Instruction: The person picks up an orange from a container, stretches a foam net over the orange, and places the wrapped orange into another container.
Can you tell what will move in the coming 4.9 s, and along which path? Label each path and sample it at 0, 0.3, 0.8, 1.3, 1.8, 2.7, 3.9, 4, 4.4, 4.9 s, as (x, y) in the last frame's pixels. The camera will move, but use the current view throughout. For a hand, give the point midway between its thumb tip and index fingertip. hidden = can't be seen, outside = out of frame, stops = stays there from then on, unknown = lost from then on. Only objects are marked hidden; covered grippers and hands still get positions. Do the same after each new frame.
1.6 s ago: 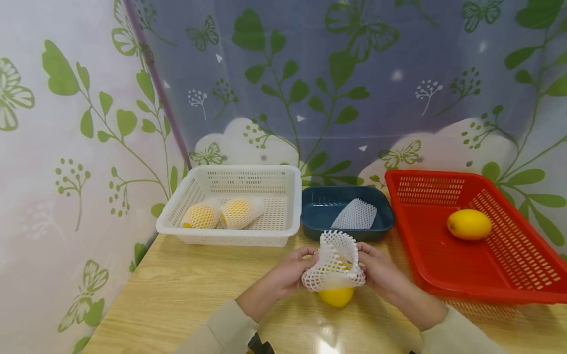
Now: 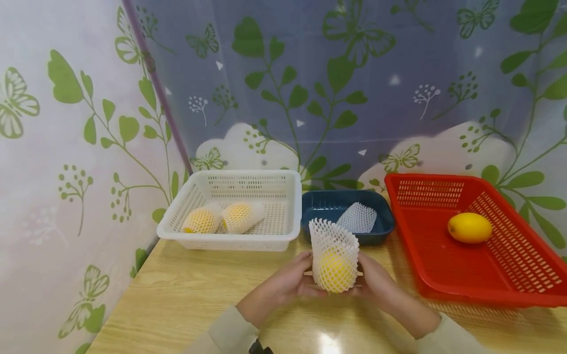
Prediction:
orange: (336, 271) (331, 257) (335, 241) (332, 238) (330, 235) (333, 231) (329, 233) stops
white foam net: (335, 257) (329, 241) (333, 230) (331, 229) (329, 227) (331, 228) (328, 230) stops
left hand: (319, 249) (317, 232) (320, 223) (317, 221) (313, 220) stops
right hand: (340, 248) (341, 232) (341, 218) (339, 218) (337, 220) (342, 217) (340, 216) (341, 216) (341, 218) (337, 219)

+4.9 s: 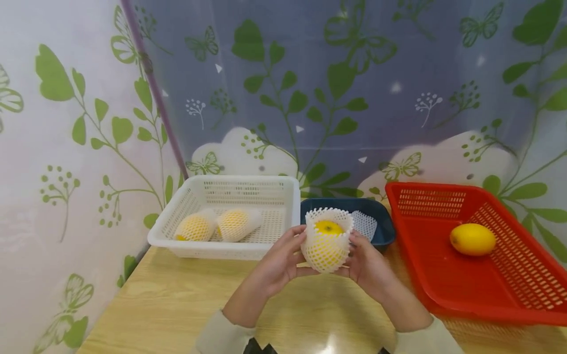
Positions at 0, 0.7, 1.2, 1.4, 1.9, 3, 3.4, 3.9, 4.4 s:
left hand: (309, 229) (306, 227) (308, 229) (307, 227) (305, 222) (309, 229) (309, 226) (316, 230) (318, 236)

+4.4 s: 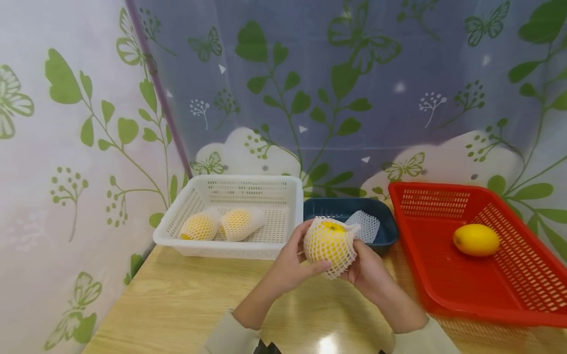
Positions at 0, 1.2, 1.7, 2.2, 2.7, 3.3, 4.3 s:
orange: (329, 245) (331, 256) (333, 259) (332, 266) (333, 273) (335, 273) (330, 272)
white foam net: (330, 246) (330, 253) (332, 255) (331, 262) (333, 268) (335, 268) (329, 267)
left hand: (321, 236) (319, 241) (316, 242) (317, 247) (323, 255) (322, 253) (317, 253)
right hand: (335, 232) (336, 237) (341, 241) (339, 247) (339, 251) stops

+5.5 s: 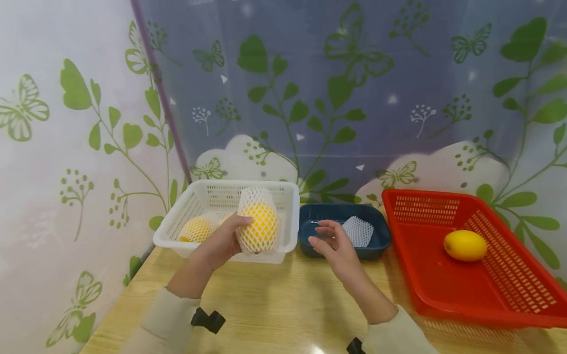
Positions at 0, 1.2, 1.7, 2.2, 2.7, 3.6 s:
orange: (257, 226) (257, 199) (274, 210) (275, 215) (275, 212) (271, 216)
white foam net: (257, 220) (258, 198) (276, 209) (277, 214) (277, 211) (272, 216)
left hand: (258, 213) (263, 195) (278, 209) (280, 212) (280, 207) (299, 188)
right hand: (311, 227) (284, 227) (283, 227) (284, 227) (284, 227) (336, 218)

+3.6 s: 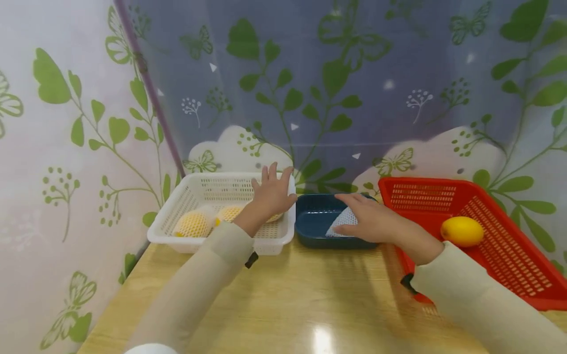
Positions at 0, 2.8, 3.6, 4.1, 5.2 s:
orange: (462, 231) (452, 233) (452, 225) (440, 221) (415, 222)
right hand: (332, 210) (436, 228) (436, 222) (425, 220) (401, 219)

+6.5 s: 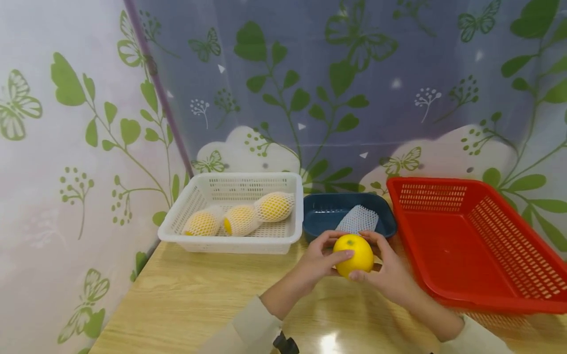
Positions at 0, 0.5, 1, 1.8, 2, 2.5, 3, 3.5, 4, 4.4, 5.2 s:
orange: (353, 256) (342, 266) (342, 273) (337, 282) (337, 282) (338, 285) stops
left hand: (348, 240) (340, 250) (339, 260) (336, 271) (337, 272) (337, 275) stops
right hand: (351, 245) (339, 256) (339, 264) (333, 273) (333, 274) (336, 276) (341, 253) (339, 212) (340, 197) (336, 216) (343, 230)

